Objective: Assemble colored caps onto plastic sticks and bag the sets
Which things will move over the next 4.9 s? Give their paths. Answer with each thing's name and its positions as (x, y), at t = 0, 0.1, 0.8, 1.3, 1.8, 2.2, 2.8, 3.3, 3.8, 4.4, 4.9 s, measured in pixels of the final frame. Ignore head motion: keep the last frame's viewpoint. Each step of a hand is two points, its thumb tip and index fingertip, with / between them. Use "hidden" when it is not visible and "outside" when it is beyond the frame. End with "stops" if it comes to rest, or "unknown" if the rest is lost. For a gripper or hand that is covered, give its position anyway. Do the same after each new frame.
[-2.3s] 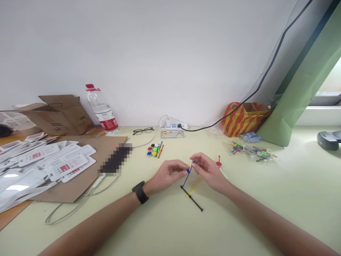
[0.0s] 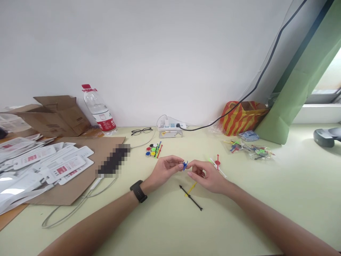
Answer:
blue arrow stick with blue cap: (185, 166) (185, 164) (184, 163) (184, 163) (183, 161) (184, 163) (184, 164) (182, 161) (187, 167) (197, 160) (204, 151)
left hand: (184, 167)/(185, 163) (184, 167)/(185, 163) (184, 165)/(183, 161) (183, 166)/(183, 162) (182, 164)/(181, 161) (184, 167)/(183, 163) (183, 165)/(182, 162) (182, 163)/(181, 160) (186, 171)/(187, 167) (180, 168)/(180, 156) (178, 168)/(183, 163)
right hand: (189, 174)/(187, 172) (191, 171)/(188, 166) (196, 158)/(195, 169) (193, 162)/(190, 165) (195, 159)/(200, 177) (193, 161)/(191, 168) (194, 159)/(190, 156) (198, 158)/(199, 171) (189, 166)/(191, 173) (197, 160)/(199, 163) (205, 154)/(202, 151)

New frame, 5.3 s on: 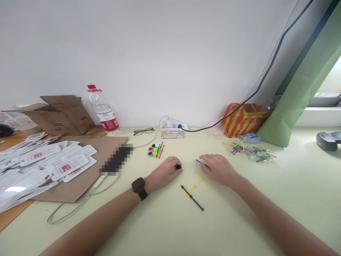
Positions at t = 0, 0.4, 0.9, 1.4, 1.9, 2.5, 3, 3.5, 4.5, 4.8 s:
black arrow stick: (192, 198) (191, 197) (188, 198) (193, 169) (188, 168) (187, 169) (186, 170) (187, 171) (188, 166) (187, 163)
black round cap: (178, 167) (179, 166) (177, 162) (184, 164) (185, 168) (185, 169) (184, 169) (185, 171) (187, 165) (186, 163)
left hand: (182, 170)/(183, 168) (184, 171)/(183, 167) (183, 164)/(183, 161) (187, 168)/(192, 162) (191, 174)/(194, 168) (192, 175)/(196, 169) (189, 173)/(192, 170) (189, 174)/(191, 172) (186, 167)/(186, 163) (185, 166)/(184, 162)
right hand: (204, 163)/(202, 165) (192, 200)/(198, 196) (191, 199)/(193, 200) (191, 170)/(190, 175) (192, 170)/(188, 169) (191, 171)/(189, 171) (190, 169)/(191, 170) (192, 168)/(191, 170) (196, 164)/(192, 163) (194, 165)/(196, 175)

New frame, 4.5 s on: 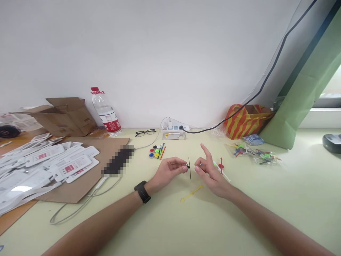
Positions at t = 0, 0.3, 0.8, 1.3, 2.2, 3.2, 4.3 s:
black arrow stick: (190, 168) (188, 165) (186, 163) (188, 166) (188, 165) (190, 170) (204, 164)
black round cap: (188, 167) (187, 165) (185, 161) (188, 167) (187, 165) (189, 169) (207, 165)
left hand: (188, 169)/(187, 165) (186, 167)/(186, 164) (185, 165)/(183, 161) (187, 169)/(186, 166) (187, 167)/(186, 164) (189, 172)/(189, 168) (180, 167)/(177, 168)
right hand: (197, 166)/(193, 165) (195, 166)/(197, 177) (207, 155)/(214, 178) (192, 169)/(192, 175) (205, 155)/(212, 172) (191, 169)/(194, 174) (199, 185)/(200, 185)

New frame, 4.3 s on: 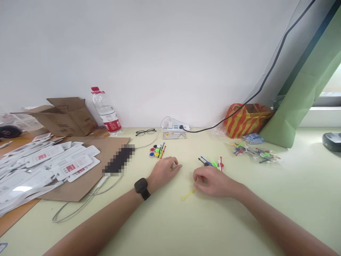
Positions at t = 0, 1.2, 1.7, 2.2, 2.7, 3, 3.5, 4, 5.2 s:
yellow arrow stick: (192, 192) (185, 168) (186, 171) (187, 171) (186, 172) (186, 168) (187, 166) (183, 160) (184, 160)
yellow round cap: (174, 166) (185, 171) (185, 174) (186, 171) (187, 169) (186, 167) (186, 165) (183, 161) (184, 161)
left hand: (180, 166)/(177, 167) (182, 159)/(191, 170) (188, 169)/(190, 177) (190, 173)/(191, 173) (187, 170)/(187, 166) (186, 168)/(186, 164) (185, 168)/(183, 164) (184, 167)/(178, 163) (184, 167)/(176, 167)
right hand: (199, 184)/(201, 184) (193, 171)/(187, 171) (195, 173)/(186, 176) (194, 174)/(189, 180) (197, 168)/(191, 165) (197, 166)/(191, 164) (194, 167)/(195, 177) (202, 154)/(203, 165) (198, 160)/(212, 168)

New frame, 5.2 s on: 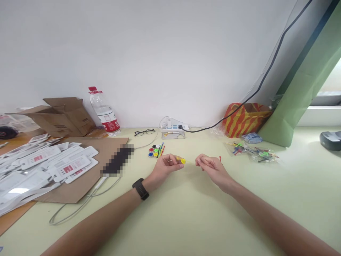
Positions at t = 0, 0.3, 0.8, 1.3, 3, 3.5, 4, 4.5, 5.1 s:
yellow arrow stick: (183, 161) (184, 164) (183, 162) (184, 162) (191, 168) stops
yellow round cap: (183, 161) (183, 161) (183, 163) (184, 162) (190, 168) stops
clear plastic bag: (217, 131) (217, 131) (217, 131) (217, 131) hidden (190, 139) (184, 134) (185, 131) (182, 123)
left hand: (183, 167)/(175, 167) (184, 167)/(175, 167) (183, 168)/(176, 167) (184, 168)/(176, 167) (184, 148)/(185, 145) (183, 143)/(183, 126) (179, 135)/(178, 131) (175, 138)/(176, 125) (173, 130)/(171, 121)
right hand: (198, 161)/(211, 168) (196, 164)/(210, 170) (204, 167)/(195, 161) (195, 166)/(192, 156) unknown

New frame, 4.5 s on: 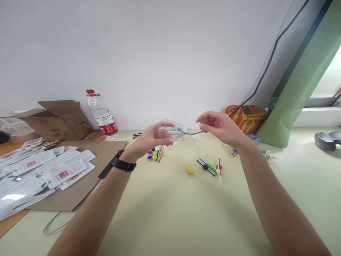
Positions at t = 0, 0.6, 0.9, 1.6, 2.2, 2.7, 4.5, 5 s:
clear plastic bag: (184, 134) (181, 126) (181, 132) (183, 153) (180, 149) (181, 148) (186, 158) (186, 164)
left hand: (175, 141)/(175, 127) (172, 133)/(171, 124) (175, 139)/(174, 132) (178, 136)/(178, 139) (178, 138)/(177, 139) (174, 134)/(173, 135) (188, 169)/(199, 163) (191, 180)/(205, 161)
right hand: (199, 125)/(197, 123) (197, 132)/(198, 139) (197, 129)/(197, 134) (191, 139)/(193, 140) (187, 147)/(190, 147) (193, 142)/(195, 146) (200, 200)/(180, 176) (183, 184)/(167, 182)

